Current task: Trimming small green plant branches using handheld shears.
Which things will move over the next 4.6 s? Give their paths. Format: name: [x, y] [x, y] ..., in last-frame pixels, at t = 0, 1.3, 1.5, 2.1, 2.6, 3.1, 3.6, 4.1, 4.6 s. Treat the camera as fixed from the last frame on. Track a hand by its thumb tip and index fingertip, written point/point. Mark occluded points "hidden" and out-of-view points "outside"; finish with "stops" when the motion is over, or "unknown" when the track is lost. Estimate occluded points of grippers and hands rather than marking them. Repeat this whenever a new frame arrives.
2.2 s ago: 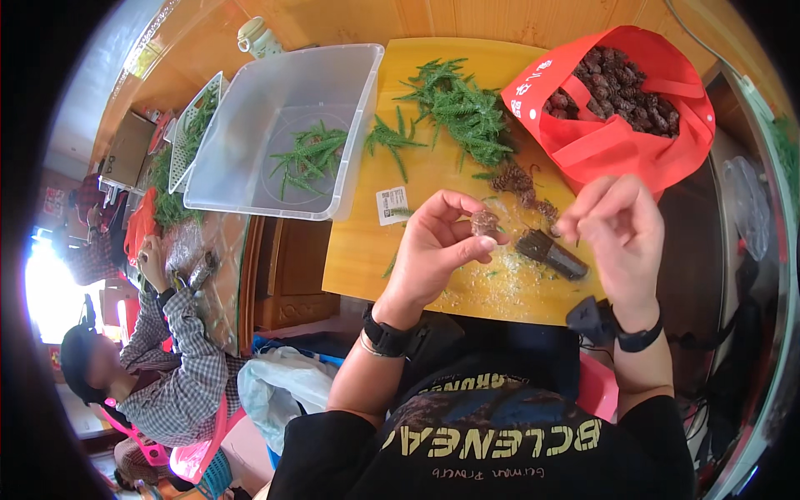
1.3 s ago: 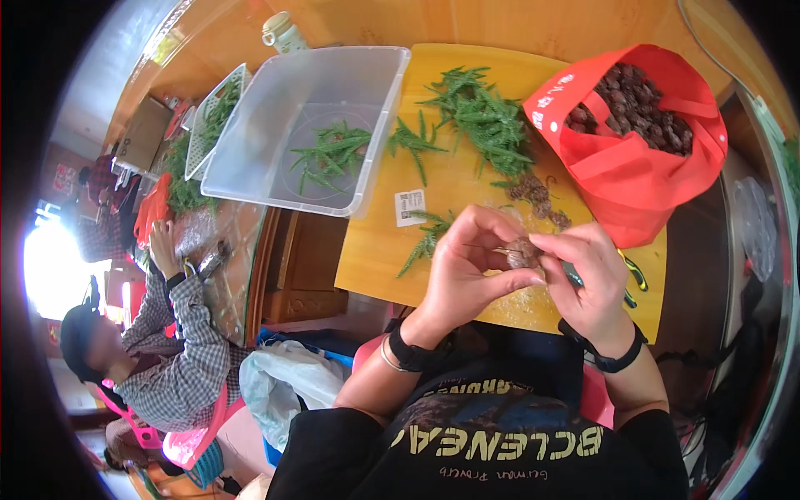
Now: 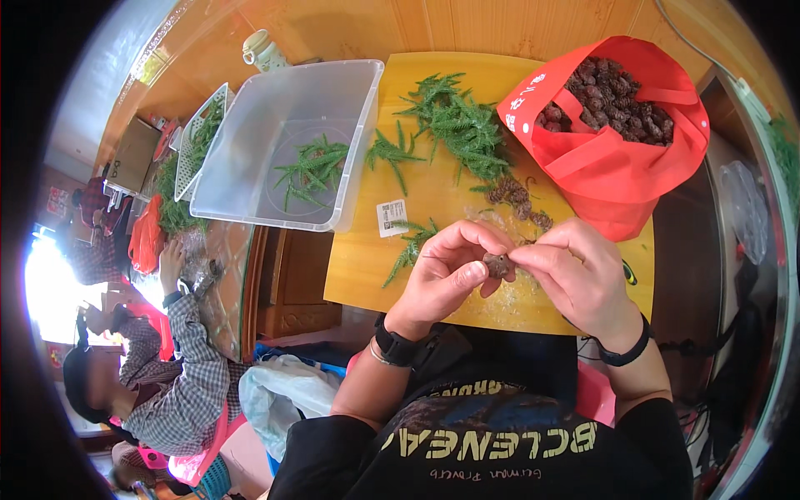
small brown pine cone: [496, 265] hidden hidden [503, 276] [486, 252] [492, 259] [502, 272] [506, 282] [511, 284]
thin brown wire: hidden hidden hidden hidden [496, 249] [492, 235] [497, 246] [537, 272] [539, 270]
left hand: [482, 270]/[496, 248] [500, 285]/[505, 275] [500, 285]/[503, 277] [501, 276]/[502, 268] [478, 247]/[487, 235] [487, 255]/[493, 238] [489, 262]/[494, 253] [498, 275]/[498, 267] [505, 282]/[506, 271]
right hand: [530, 266]/[522, 248] [539, 286]/[485, 272] [538, 292]/[483, 280] [545, 276]/[507, 247] [537, 278]/[540, 227] [525, 257]/[526, 256] [529, 261]/[533, 259] [526, 296]/[510, 259] [524, 290]/[525, 271]

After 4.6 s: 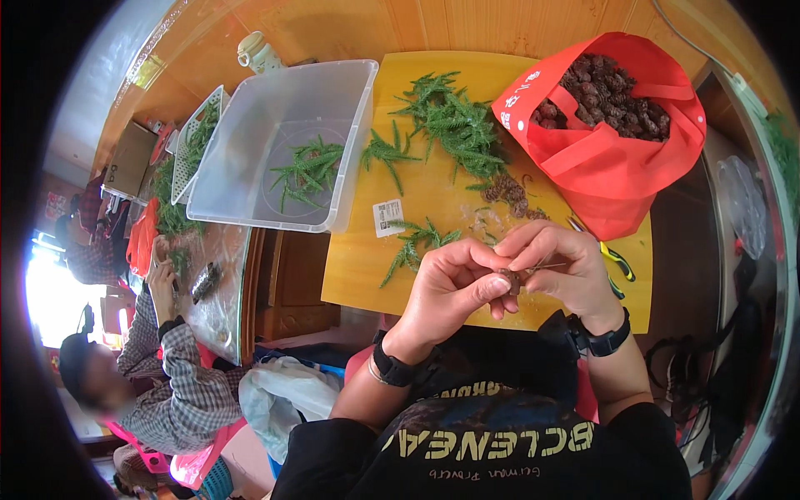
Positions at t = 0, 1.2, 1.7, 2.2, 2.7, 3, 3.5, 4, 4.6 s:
small brown pine cone: [509, 282] [508, 261] [490, 261] [490, 256] [485, 252] [482, 248] [483, 259] [489, 256] [500, 242]
yellow and black pliers: [606, 252] [606, 252] [604, 257] [575, 279] [564, 274] [561, 271] [555, 274] [557, 274] [561, 271]
thin brown wire: [538, 267] [530, 252] [489, 239] [492, 233] [487, 229] [483, 228] [487, 230] [491, 230] [503, 224]
left hand: [503, 280]/[504, 269] [509, 270]/[505, 254] [473, 251]/[480, 245] [474, 251]/[479, 240] [472, 246]/[475, 239] [467, 244]/[467, 233] [471, 254]/[471, 245] [475, 250]/[475, 241] [484, 241]/[488, 230]
right hand: [522, 288]/[523, 269] [546, 258]/[544, 244] [614, 279]/[624, 269] [581, 311]/[590, 293] [566, 299]/[591, 299] [563, 305]/[579, 293] [559, 310]/[570, 289] [558, 305]/[580, 298] [557, 297]/[581, 297]

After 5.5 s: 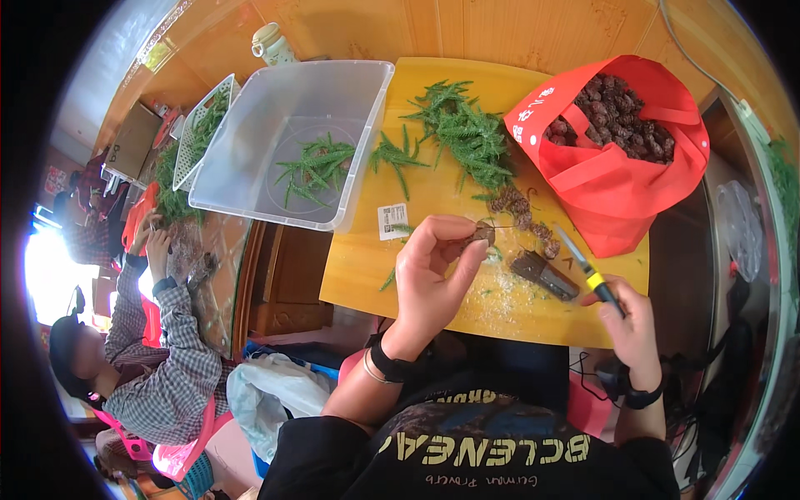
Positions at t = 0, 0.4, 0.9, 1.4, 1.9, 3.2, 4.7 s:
small brown pine cone: [482, 234] [508, 271] [517, 303] [547, 287] [525, 288] [556, 308] [538, 291]
green pine sprig: [396, 252] [396, 252] [396, 252] [433, 250] [463, 249] [507, 299] [517, 248]
left hand: [477, 245]/[467, 229] [503, 273]/[509, 255] [526, 315]/[512, 292] [441, 264]/[433, 248] [449, 253]/[443, 234] [496, 291]/[489, 269] [516, 317]/[468, 246]
right hand: [595, 309]/[595, 303] [605, 300]/[616, 292] [530, 303]/[517, 283] [548, 281]/[536, 268] [531, 291]/[519, 269] [571, 290]/[542, 292] [543, 290]/[529, 278]

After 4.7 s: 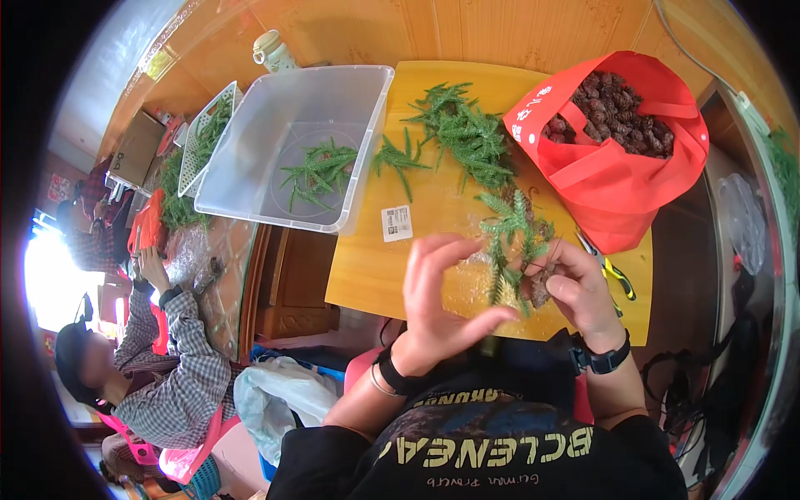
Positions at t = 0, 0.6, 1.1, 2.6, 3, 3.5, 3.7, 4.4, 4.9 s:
small brown pine cone: [540, 286] [560, 279] [543, 265] [507, 264] [503, 270] [509, 272] [507, 269] [499, 270] [496, 268]
green pine sprig: [515, 241] [495, 243] [479, 242] [480, 259] [484, 256] [481, 263] [481, 260] [475, 269] [474, 274]
thin brown wire: hidden [544, 270] [519, 256] hidden hidden hidden hidden hidden hidden
left hand: [518, 312]/[469, 242] [476, 250]/[483, 233] [490, 256]/[472, 230] [473, 258]/[472, 248] [479, 254]/[478, 248] [483, 258]/[483, 246] [492, 265]/[486, 247] [498, 281]/[483, 257] [490, 280]/[477, 261]
right hand: [544, 285]/[531, 273] [566, 272]/[549, 259] [546, 271]/[536, 246] [504, 276]/[516, 251] [506, 283]/[519, 258] [505, 280]/[521, 258] [504, 285]/[519, 260] [499, 284]/[517, 265] [502, 287]/[518, 255]

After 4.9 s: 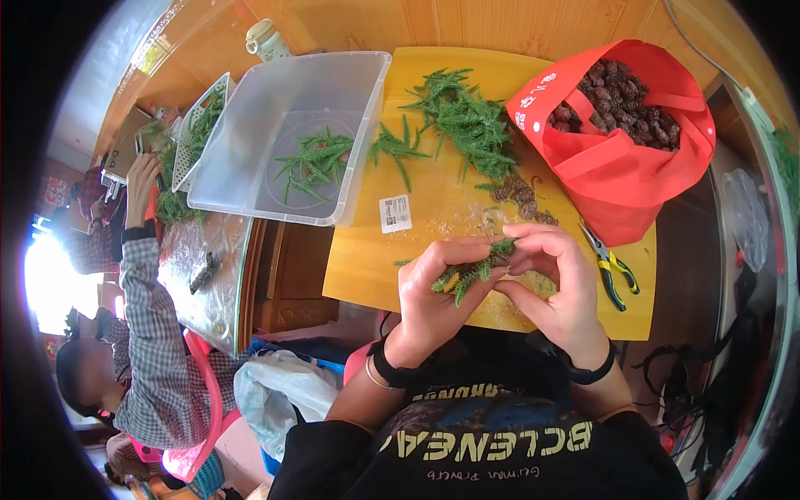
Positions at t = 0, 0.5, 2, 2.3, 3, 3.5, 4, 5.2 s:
small brown pine cone: [500, 260] hidden hidden hidden hidden [495, 281] [487, 300] [473, 335]
yellow and black pliers: [608, 260] [608, 260] [608, 260] [608, 260] [608, 260] [608, 262] [623, 298] [568, 312]
green pine sprig: [478, 266] [491, 268] [488, 279] [497, 271] [504, 237] [502, 268] [496, 294] [486, 339]
left hand: [493, 272]/[480, 252] [498, 279]/[486, 256] [519, 288]/[500, 264] [515, 283]/[501, 266] [507, 261]/[508, 243] [494, 285]/[482, 249] [481, 307]/[476, 268] [470, 340]/[485, 307]
right hand: [506, 279]/[524, 247] [522, 265]/[529, 233] [518, 274]/[530, 258] [528, 267]/[536, 265] [531, 250]/[548, 238] [606, 278]/[617, 262] [639, 301]/[615, 297] [574, 341]/[585, 323]

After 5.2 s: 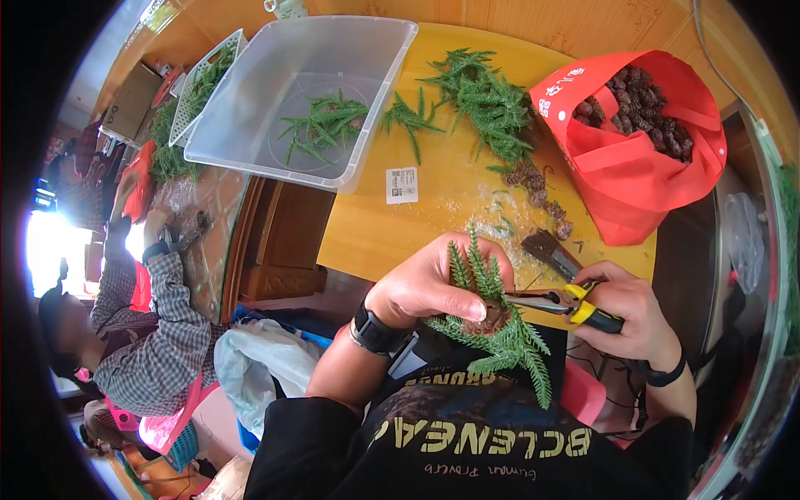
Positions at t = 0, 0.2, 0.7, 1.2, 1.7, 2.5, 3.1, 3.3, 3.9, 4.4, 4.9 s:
small brown pine cone: [485, 317] [485, 316] [489, 312] [509, 271] [500, 283] [484, 304] [483, 302] [483, 302] [482, 300] [467, 298] hidden
yellow and black pliers: [576, 304] [576, 305] [578, 301] [584, 279] [591, 267] [573, 286] [580, 265] [582, 263] [576, 278] [577, 278] [582, 266]
green pine sprig: [498, 322] [498, 322] [502, 317] [515, 261] [502, 247] [505, 305] [478, 247] [484, 248] [502, 303] [490, 309] [484, 241]
left hand: [485, 323]/[496, 290] [488, 321]/[497, 288] [494, 316]/[500, 284] [514, 279]/[505, 245] [509, 254]/[505, 231] [469, 303]/[493, 265] [498, 256]/[496, 238] [504, 259]/[499, 238] [473, 299]/[492, 263] [461, 287]/[479, 266] [495, 257]/[489, 228]
right hand: [577, 334]/[589, 317] [578, 333]/[589, 317] [576, 333]/[594, 317] [585, 311]/[608, 305] [595, 304]/[612, 295] [574, 332]/[576, 303] [583, 300]/[603, 292] [588, 307]/[606, 294] [578, 326]/[582, 292] [573, 311]/[593, 289] [586, 309]/[600, 294]

